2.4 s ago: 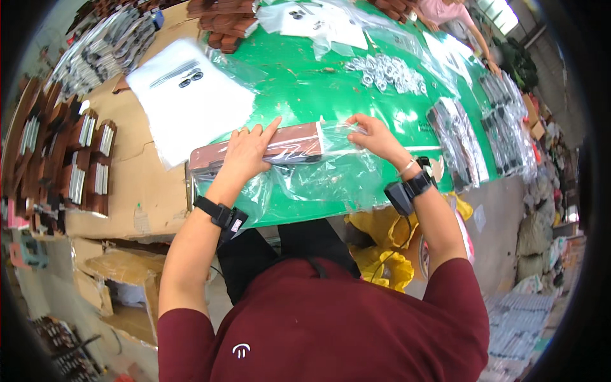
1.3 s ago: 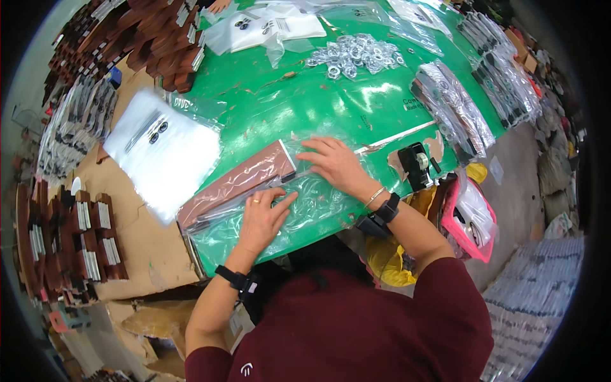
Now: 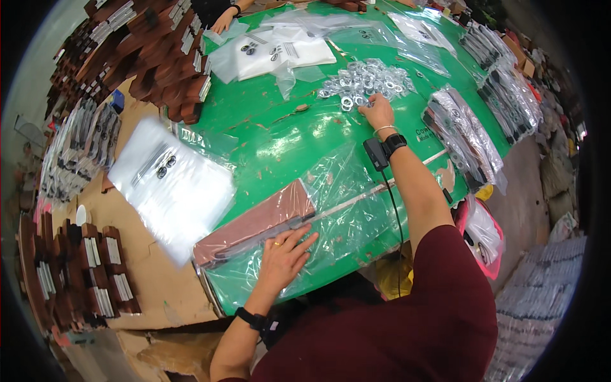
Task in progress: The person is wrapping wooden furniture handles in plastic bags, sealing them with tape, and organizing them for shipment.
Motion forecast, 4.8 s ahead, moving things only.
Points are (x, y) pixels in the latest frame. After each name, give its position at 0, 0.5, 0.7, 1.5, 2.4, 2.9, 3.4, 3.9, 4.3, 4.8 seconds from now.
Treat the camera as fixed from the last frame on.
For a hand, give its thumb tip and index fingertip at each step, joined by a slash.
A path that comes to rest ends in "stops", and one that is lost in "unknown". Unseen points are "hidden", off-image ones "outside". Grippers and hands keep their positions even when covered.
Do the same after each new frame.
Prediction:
small packet of metal washers: (368, 103) (387, 150) (369, 190) (366, 195) (276, 241) (282, 246) stops
left hand: (307, 256)/(315, 235) (315, 253)/(321, 232) (332, 229)/(336, 206) (364, 196)/(368, 187) (302, 254)/(309, 245) (222, 257)/(212, 215) (221, 263)/(211, 225) (317, 215)/(322, 197) (321, 211)/(321, 195) (317, 191)/(321, 187)
right hand: (356, 108)/(370, 103) (378, 158)/(374, 155) (368, 197)/(371, 185) (363, 199)/(366, 191) (384, 183)/(366, 180) (337, 204)/(323, 170) (320, 210)/(287, 178) (341, 159)/(358, 141) (346, 159)/(352, 157) (346, 165)/(347, 164)

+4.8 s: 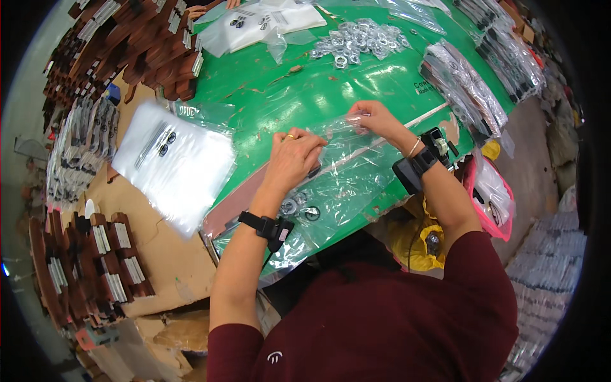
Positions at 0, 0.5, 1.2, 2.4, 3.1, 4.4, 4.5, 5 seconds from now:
brown wooden handles in clear plastic bag: (260, 189) (259, 195) (255, 196) (271, 194) (274, 194) (267, 194) (265, 197) (259, 184)
left hand: (319, 149)/(323, 144) (296, 128)/(301, 117) (267, 126)/(289, 117) (300, 168)/(289, 140) (294, 177)/(288, 141) (279, 212)/(249, 173) (275, 234)/(249, 203) (203, 194)/(204, 189)
right hand: (348, 121)/(348, 121) (330, 128)/(331, 129) (291, 179)/(289, 171) (339, 228)/(333, 227) (342, 182)/(343, 174) (302, 163)/(296, 150) (302, 162)/(295, 150) (301, 170)/(293, 156)

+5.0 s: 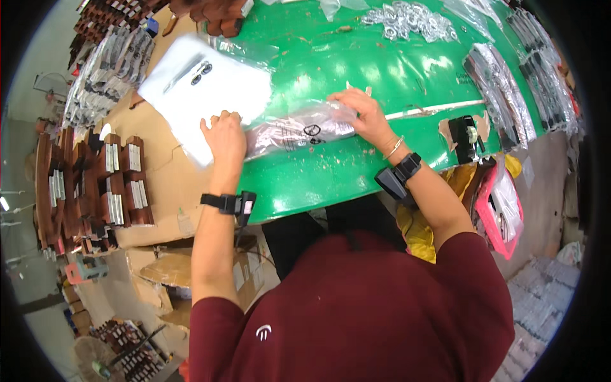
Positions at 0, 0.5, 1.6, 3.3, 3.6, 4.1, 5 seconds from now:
brown wooden handles in clear plastic bag: (291, 132) (293, 142) (290, 144) (321, 150) (325, 152) (333, 157) (334, 160)
strip of clear tape: hidden hidden hidden hidden hidden (466, 147) (470, 172)
left hand: (233, 130)/(235, 126) (319, 132)/(316, 102) (312, 111)/(305, 118) (360, 153)/(378, 136) (357, 150)/(373, 135) (363, 152)/(376, 138) (365, 159)/(383, 142)
right hand: (334, 127)/(330, 113) (340, 129)/(342, 120) (328, 101)/(338, 105) (379, 121)/(375, 112) (413, 123)/(416, 110) (461, 149)/(473, 144) (459, 176)/(460, 176)

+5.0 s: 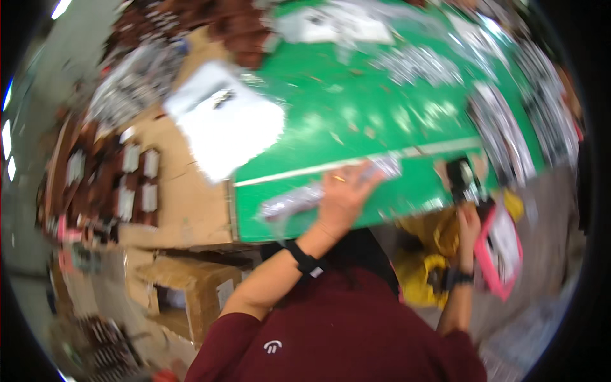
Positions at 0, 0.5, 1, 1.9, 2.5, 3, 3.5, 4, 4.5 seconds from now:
brown wooden handles in clear plastic bag: (327, 188) (326, 193) (326, 198) (327, 193) (324, 192) (314, 187) (314, 182) (311, 182) (316, 190)
strip of clear tape: (465, 201) (394, 171) (378, 174) (381, 173) (372, 175) hidden hidden hidden hidden
left hand: (357, 189)/(374, 172) (363, 193)/(380, 173) (363, 198)/(381, 181) (362, 188)/(375, 175) (363, 183)/(366, 156) (351, 173)/(342, 138) (299, 224)/(250, 192) (254, 186)/(262, 178) (263, 199)/(272, 197)
right hand: (454, 206)/(454, 205) (398, 175)/(399, 174) (382, 174)/(383, 177) (388, 182)/(395, 171) (379, 177)/(388, 175) (364, 182)/(354, 143) (368, 176)/(355, 139) (368, 180)/(358, 141) (365, 188)/(357, 153)

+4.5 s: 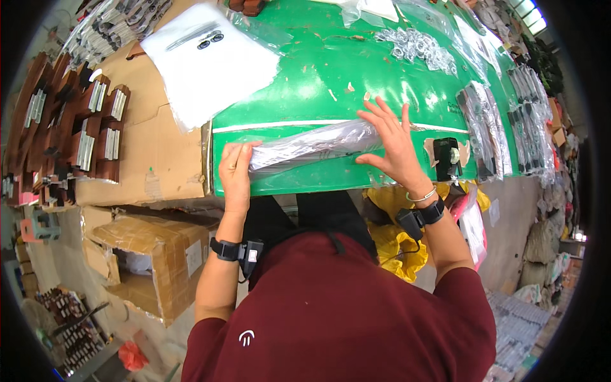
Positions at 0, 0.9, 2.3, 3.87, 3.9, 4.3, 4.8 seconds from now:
brown wooden handles in clear plastic bag: (310, 145) (313, 152) (312, 151) (322, 151) (322, 151) (322, 152) (317, 152)
left hand: (249, 147)/(258, 146) (248, 153)/(260, 151) (307, 139)/(296, 140) (302, 140)/(315, 137) (302, 140)/(315, 137) (306, 142)/(314, 129) (323, 168)/(317, 134)
right hand: (360, 152)/(362, 114) (340, 140)/(345, 135) (341, 137)/(351, 136) (353, 141)/(357, 130) stops

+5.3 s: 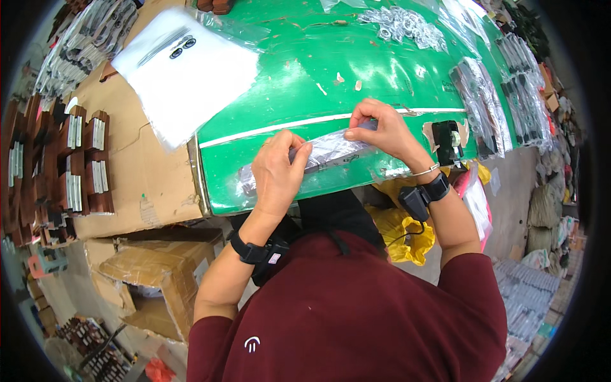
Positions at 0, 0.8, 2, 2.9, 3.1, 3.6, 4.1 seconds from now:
brown wooden handles in clear plastic bag: (315, 153) (314, 156) (322, 147) (321, 149) (324, 155) (327, 169) (328, 169)
strip of clear tape: hidden hidden (448, 142) (445, 168) (407, 164) (349, 148) (355, 154)
left hand: (304, 145)/(297, 145) (310, 152)/(326, 136) (317, 160)/(316, 135) (324, 164)/(324, 138) (330, 172)/(332, 147) (341, 178)/(350, 155) (344, 175)/(349, 159)
right hand: (347, 137)/(357, 129) (348, 130)/(353, 121) (444, 146)/(452, 143) (440, 170)/(440, 171) (414, 167)/(411, 167) (356, 146)/(359, 149) (362, 150)/(369, 148)

